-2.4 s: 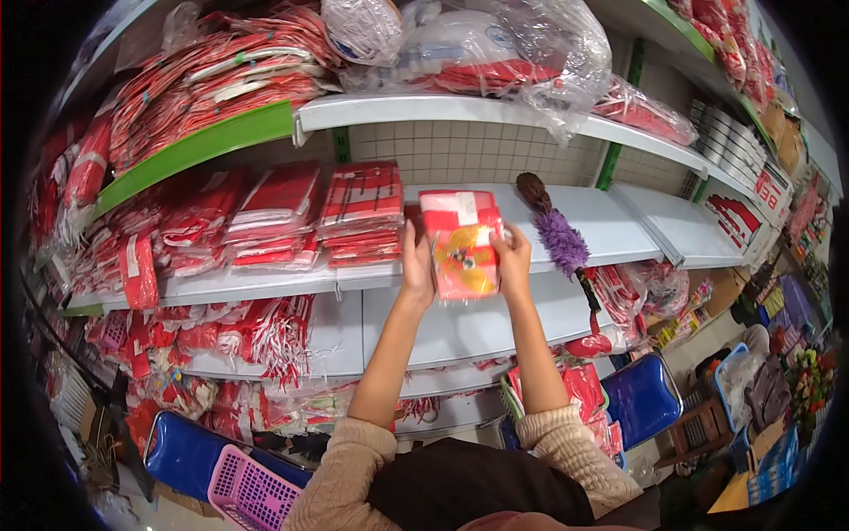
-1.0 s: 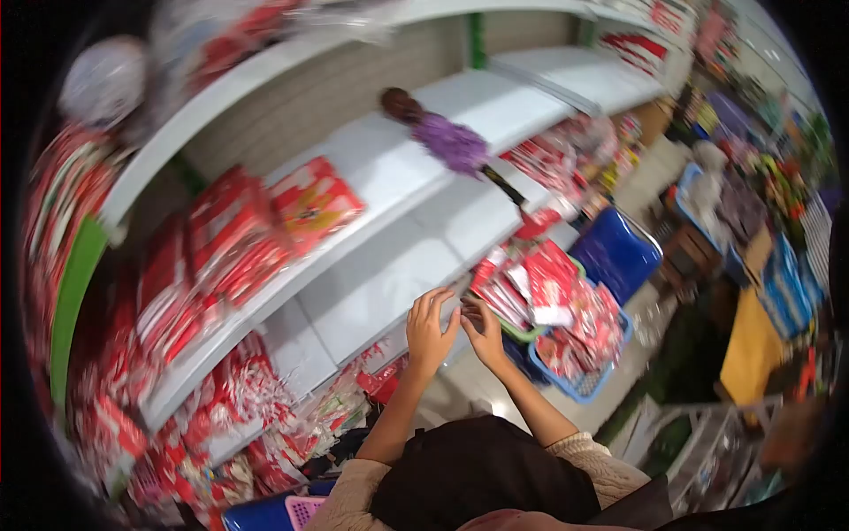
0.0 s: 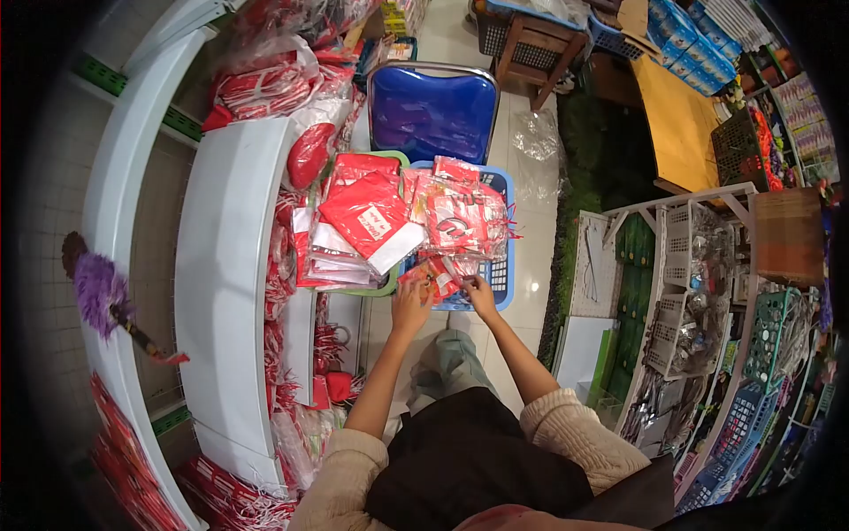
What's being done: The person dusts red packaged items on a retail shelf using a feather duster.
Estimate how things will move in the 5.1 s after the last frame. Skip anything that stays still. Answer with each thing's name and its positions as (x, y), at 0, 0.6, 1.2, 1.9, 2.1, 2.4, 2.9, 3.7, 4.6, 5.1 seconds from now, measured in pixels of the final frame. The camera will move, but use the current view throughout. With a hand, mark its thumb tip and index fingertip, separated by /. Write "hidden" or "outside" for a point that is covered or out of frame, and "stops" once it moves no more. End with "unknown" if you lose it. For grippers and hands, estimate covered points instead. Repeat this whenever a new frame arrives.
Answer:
red packet with gold eagle emblem: (432, 279) (450, 296) (445, 330) (271, 450) (252, 473) (224, 510) (219, 518) (208, 506) (207, 494) (210, 488)
purple and brown feather duster: (101, 292) (101, 292) (101, 292) (101, 292) (101, 292) (101, 292) (93, 297) (307, 315) (335, 337) (326, 411)
left hand: (431, 294)/(424, 281) (447, 303)/(444, 292) (439, 337)/(437, 311) (246, 446)/(257, 417) (231, 469)/(232, 442) (204, 520)/(191, 492) outside/(184, 504) (186, 525)/(165, 491) (181, 508)/(164, 478) (188, 500)/(176, 472)
right hand: (462, 283)/(463, 278) (448, 277)/(440, 288) (455, 300)/(456, 296) (286, 489)/(282, 476) (271, 502)/(269, 495) (213, 515)/(209, 507) (128, 361)/(93, 347) (355, 357)/(363, 340) (380, 382)/(385, 374) (361, 425)/(366, 416)

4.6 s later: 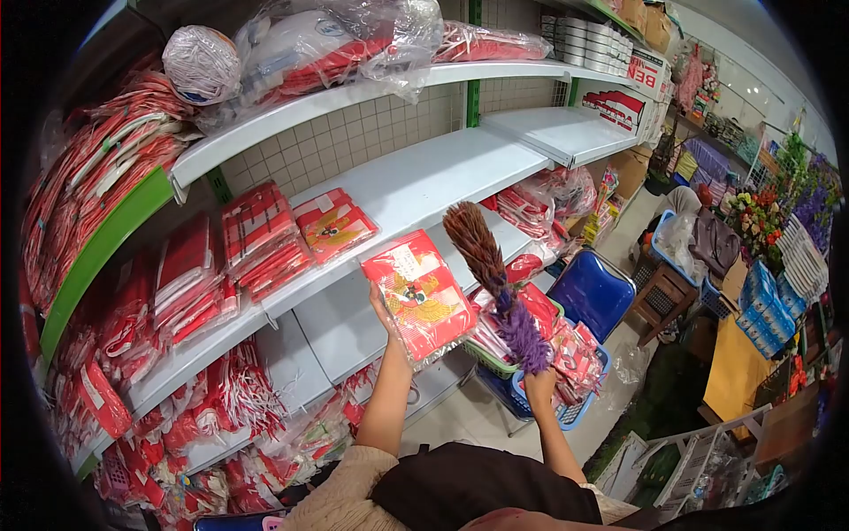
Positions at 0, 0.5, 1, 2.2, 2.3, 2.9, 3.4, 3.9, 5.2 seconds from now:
red packet with gold eagle emblem: (419, 297) (423, 299) (430, 296) (383, 306) (381, 309) (393, 303) (411, 263) (395, 311) (420, 306)
purple and brown feather duster: (521, 332) (508, 346) (495, 347) (442, 200) (429, 195) (427, 195) (427, 195) (427, 195) (515, 362)
left hand: (370, 280)/(402, 261) (382, 287)/(411, 271) (388, 294)/(408, 281) (336, 297)/(357, 275) (334, 298)/(356, 275) (348, 289)/(374, 271) (391, 287)/(416, 276) (363, 300)/(400, 278) (389, 296)/(413, 281)
right hand: (525, 369)/(527, 370) (528, 359)/(530, 360) (518, 357)/(524, 360) (476, 223)/(472, 206) (462, 212)/(457, 197) (424, 283)/(417, 270) (419, 292)/(405, 273) (457, 216)/(463, 204) (529, 379)/(537, 381)

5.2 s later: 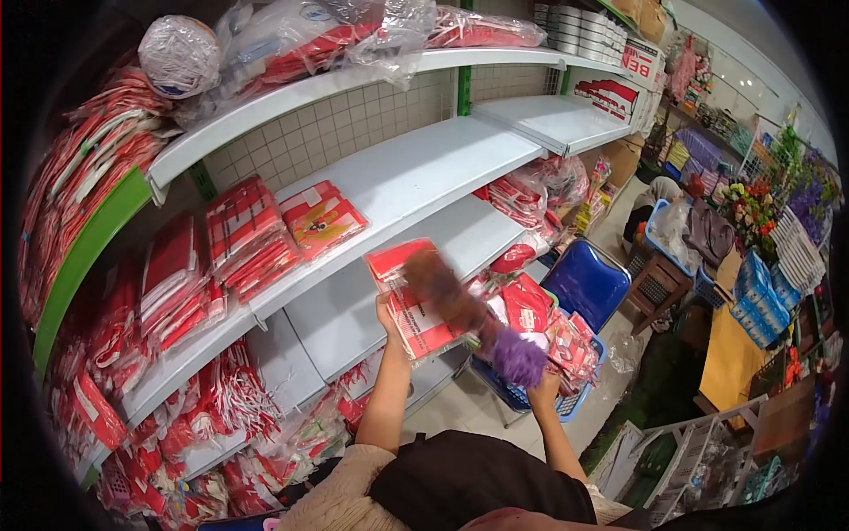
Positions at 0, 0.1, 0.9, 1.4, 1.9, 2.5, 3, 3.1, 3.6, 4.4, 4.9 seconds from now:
red packet with gold eagle emblem: (414, 301) (422, 294) (421, 300) (417, 297) (392, 289) (361, 244) (320, 216) stops
purple and brown feather duster: (512, 356) (505, 363) (509, 316) (493, 290) (419, 187) stops
left hand: (381, 292)/(405, 276) (388, 292)/(410, 277) (393, 294)/(413, 277) (383, 292)/(403, 279) (355, 289)/(373, 269) (321, 237)/(329, 220) (338, 258)/(307, 247) (344, 265)/(309, 250) (352, 266)/(308, 250) (446, 280)/(442, 267) (554, 331)/(555, 323)
right hand: (527, 373)/(534, 375) (530, 375)/(536, 378) (523, 348)/(528, 348) (512, 317)/(517, 317) (454, 209)/(452, 192) (379, 211)/(375, 209) (331, 193)/(333, 187) (338, 194)/(334, 186) (338, 201)/(330, 196) (456, 282)/(451, 278) (549, 341)/(545, 339)

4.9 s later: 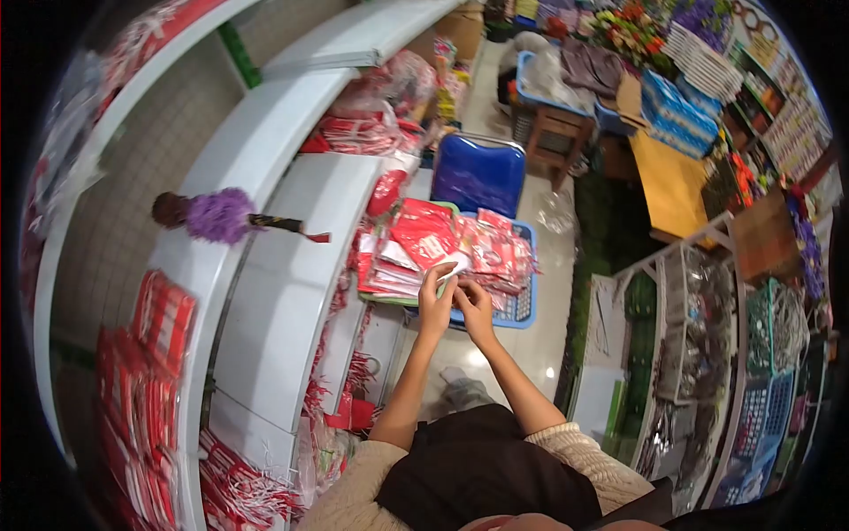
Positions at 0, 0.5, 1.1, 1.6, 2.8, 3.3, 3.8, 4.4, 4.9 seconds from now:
red packet with black letter G: (492, 251) (492, 251) (492, 251) (506, 250) (482, 282) (355, 349) (267, 373) (247, 385) (260, 363)
purple and brown feather duster: (219, 215) (219, 215) (219, 215) (219, 215) (219, 215) (219, 215) (219, 215) (309, 264) (367, 305)
left hand: (454, 278)/(451, 266) (500, 298)/(496, 285) (479, 265)/(474, 255) (497, 279)/(489, 268) (460, 301)/(455, 291) (328, 372)/(331, 350) (255, 399)/(256, 373) (236, 413)/(232, 389) (234, 387)/(235, 366)
right hand: (455, 289)/(451, 288) (502, 287)/(500, 283) (512, 276)/(509, 277) (506, 272)/(505, 278) (513, 307)/(511, 295) (409, 348)/(403, 333) (286, 304)/(275, 282) (340, 304)/(340, 283) (393, 319)/(400, 307)

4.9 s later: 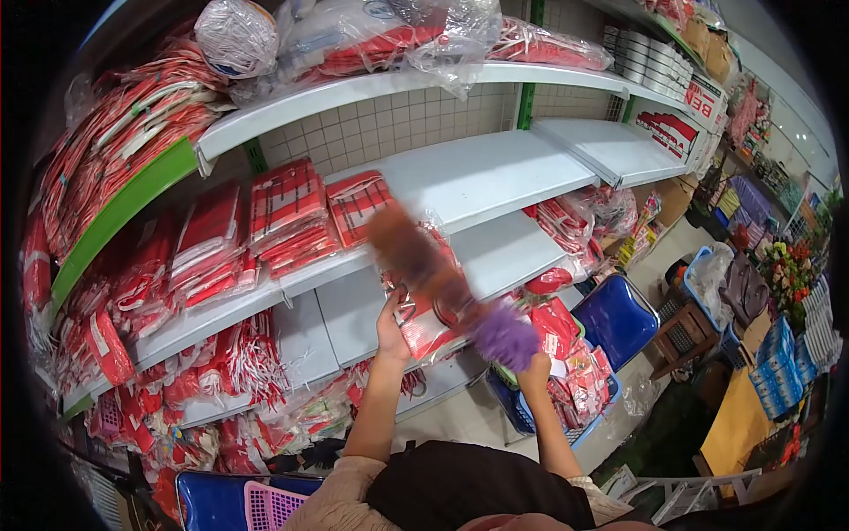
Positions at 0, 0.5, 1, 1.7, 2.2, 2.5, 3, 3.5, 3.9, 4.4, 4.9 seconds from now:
red packet with black letter G: (427, 299) (449, 285) (456, 296) (449, 293) (434, 294) (422, 282) (401, 222) (367, 202) stops
purple and brown feather duster: (503, 336) (493, 361) (508, 356) (504, 358) (496, 234) (465, 194) stops
left hand: (387, 294)/(402, 284) (403, 294)/(424, 287) (419, 295)/(442, 295) (412, 298)/(433, 290) (395, 287)/(415, 278) (384, 282)/(404, 271) (363, 219)/(378, 208) (394, 242)/(348, 218) (390, 249)/(358, 225) (395, 269)/(369, 238) (429, 303)/(435, 295)
right hand: (516, 357)/(525, 354) (511, 373)/(518, 373) (519, 376)/(523, 378) (508, 371)/(512, 373) (503, 282)/(522, 264) (489, 221)/(492, 202) (440, 229)/(441, 210) (389, 193)/(392, 190) (395, 196)/(399, 193) (399, 194)/(404, 186) (466, 295)/(463, 291)

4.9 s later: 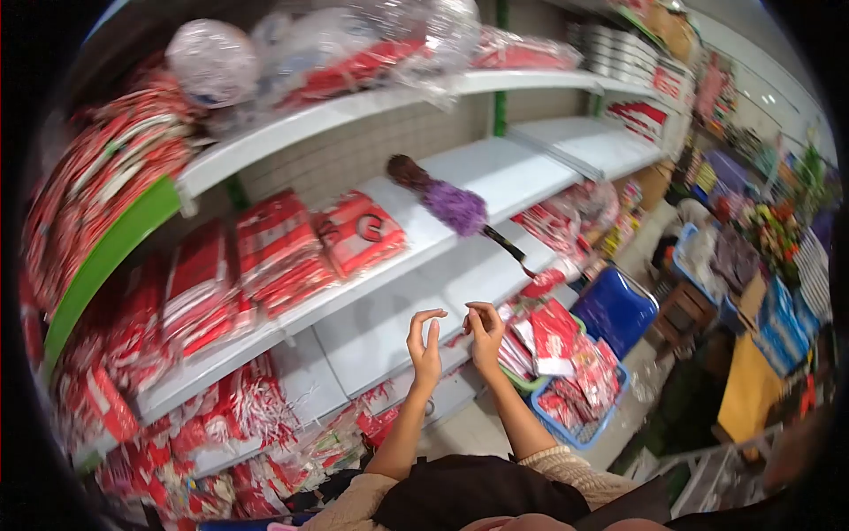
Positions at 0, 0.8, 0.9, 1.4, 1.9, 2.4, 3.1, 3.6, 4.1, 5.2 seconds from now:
red packet with black lettering and ribbons: hidden (600, 382) (600, 382) (600, 382) (597, 386) (601, 390) (646, 313) (582, 273) (466, 289) (403, 287)
purple and brown feather duster: (454, 208) (454, 208) (454, 208) (454, 208) (454, 208) (454, 208) (454, 208) (454, 208) (454, 208) (515, 291)
left hand: (436, 323)/(441, 314) (597, 386)/(600, 383) (599, 388)/(601, 385) (593, 386)/(594, 382) (585, 378)/(580, 369) (591, 390)/(590, 382) (624, 313)/(633, 309) (521, 283)/(557, 276) (425, 312)/(441, 294) (384, 319)/(396, 303)
right hand: (471, 310)/(468, 307) (594, 400)/(593, 397) (596, 406)/(595, 403) (596, 413)/(592, 413) (599, 404)/(594, 405) (616, 408)/(613, 405) (666, 331)/(667, 326) (615, 266)/(619, 254) (496, 270)/(494, 256) (526, 335)/(526, 325)

